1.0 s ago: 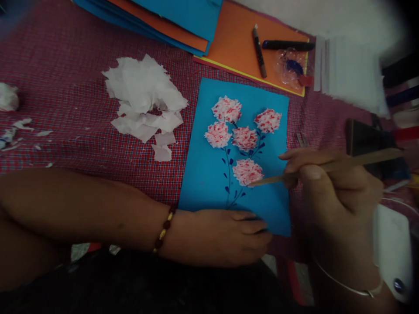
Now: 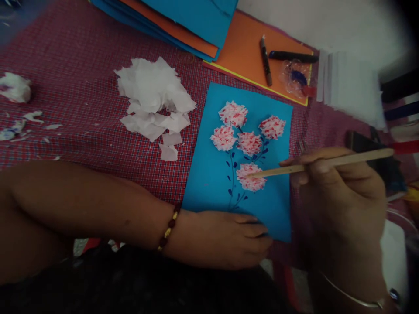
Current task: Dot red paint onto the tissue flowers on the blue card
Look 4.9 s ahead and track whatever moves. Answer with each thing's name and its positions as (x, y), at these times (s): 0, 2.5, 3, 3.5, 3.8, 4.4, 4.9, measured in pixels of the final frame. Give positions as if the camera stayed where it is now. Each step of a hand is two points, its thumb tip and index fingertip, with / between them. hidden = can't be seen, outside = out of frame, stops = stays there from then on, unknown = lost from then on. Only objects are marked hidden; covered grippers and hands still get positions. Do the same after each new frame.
wooden paint stick: (319, 164) hidden hidden (324, 178) (323, 179) (319, 171) (322, 175)

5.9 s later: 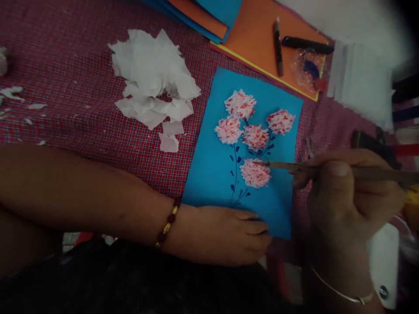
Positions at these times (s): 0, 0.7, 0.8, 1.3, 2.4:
wooden paint stick: (342, 171) (340, 166) (342, 168) (348, 168) (352, 169)
right hand: (347, 158)/(327, 164) (332, 156)/(317, 159) (343, 155)/(324, 159) (333, 157)/(319, 162) (337, 161)/(324, 166)

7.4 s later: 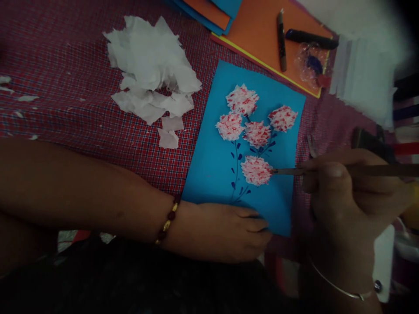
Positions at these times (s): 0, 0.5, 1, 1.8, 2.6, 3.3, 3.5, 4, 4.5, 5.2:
wooden paint stick: hidden hidden hidden (337, 142) (402, 120) (416, 17) outside (371, 171) (361, 166) (349, 163)
left hand: (267, 250)/(271, 248) (267, 250)/(272, 249) (265, 251)/(272, 250) (261, 250)/(279, 245) (252, 251)/(279, 255) (247, 235)/(266, 232) (244, 245)/(263, 236) (247, 248)/(266, 238) (245, 248)/(268, 239) (246, 249)/(270, 238)

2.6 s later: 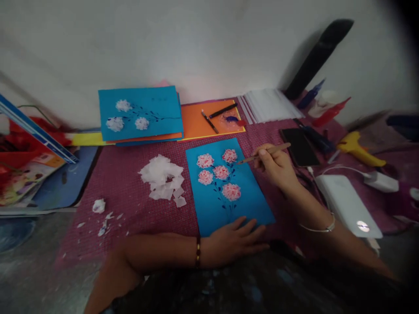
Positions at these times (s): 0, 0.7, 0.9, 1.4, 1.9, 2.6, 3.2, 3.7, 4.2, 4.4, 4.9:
wooden paint stick: (264, 154) (256, 107) (288, 121) (275, 174) (273, 172) (269, 173) (264, 173) (270, 172) (266, 173) (264, 174) (267, 172)
left hand: (265, 249)/(283, 244) (261, 241)/(273, 233) (262, 249)/(273, 237) (264, 250)/(275, 237) (263, 250)/(275, 237) (264, 250)/(276, 235) (263, 249)/(276, 235) stops
right hand: (276, 146)/(270, 154) (270, 99)/(267, 109) (285, 124)/(278, 133) (284, 171)/(276, 181) (281, 169)/(274, 177) (279, 170)/(272, 178) (274, 171)/(268, 180) (283, 168)/(275, 175) (275, 170)/(270, 177) (274, 171)/(268, 178) (278, 166)/(271, 175)

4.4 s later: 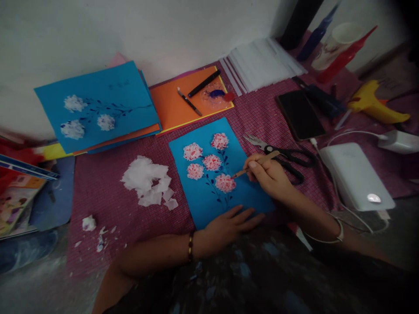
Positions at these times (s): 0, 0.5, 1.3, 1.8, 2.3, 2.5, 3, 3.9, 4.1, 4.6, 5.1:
wooden paint stick: (255, 165) (259, 163) (255, 165) (265, 161) (257, 164) (255, 167) (261, 165) (269, 121) (283, 71) (241, 86) (272, 149)
left hand: (262, 237)/(275, 223) (263, 237)/(276, 224) (263, 238)/(277, 224) (262, 236)/(276, 224) (260, 235)/(276, 224) (259, 233)/(276, 224) (259, 234)/(276, 224) (259, 231)/(275, 224) (263, 231)/(279, 222) (264, 231)/(278, 223) (257, 228)/(278, 224)
right hand: (266, 160)/(260, 169) (271, 155)/(264, 164) (265, 160)/(260, 170) (274, 155)/(266, 165) (266, 159)/(260, 167) (264, 163)/(258, 172) (268, 160)/(262, 168) (277, 112)/(266, 111) (283, 67)/(274, 75) (252, 70)/(252, 80) (279, 140)/(267, 148)

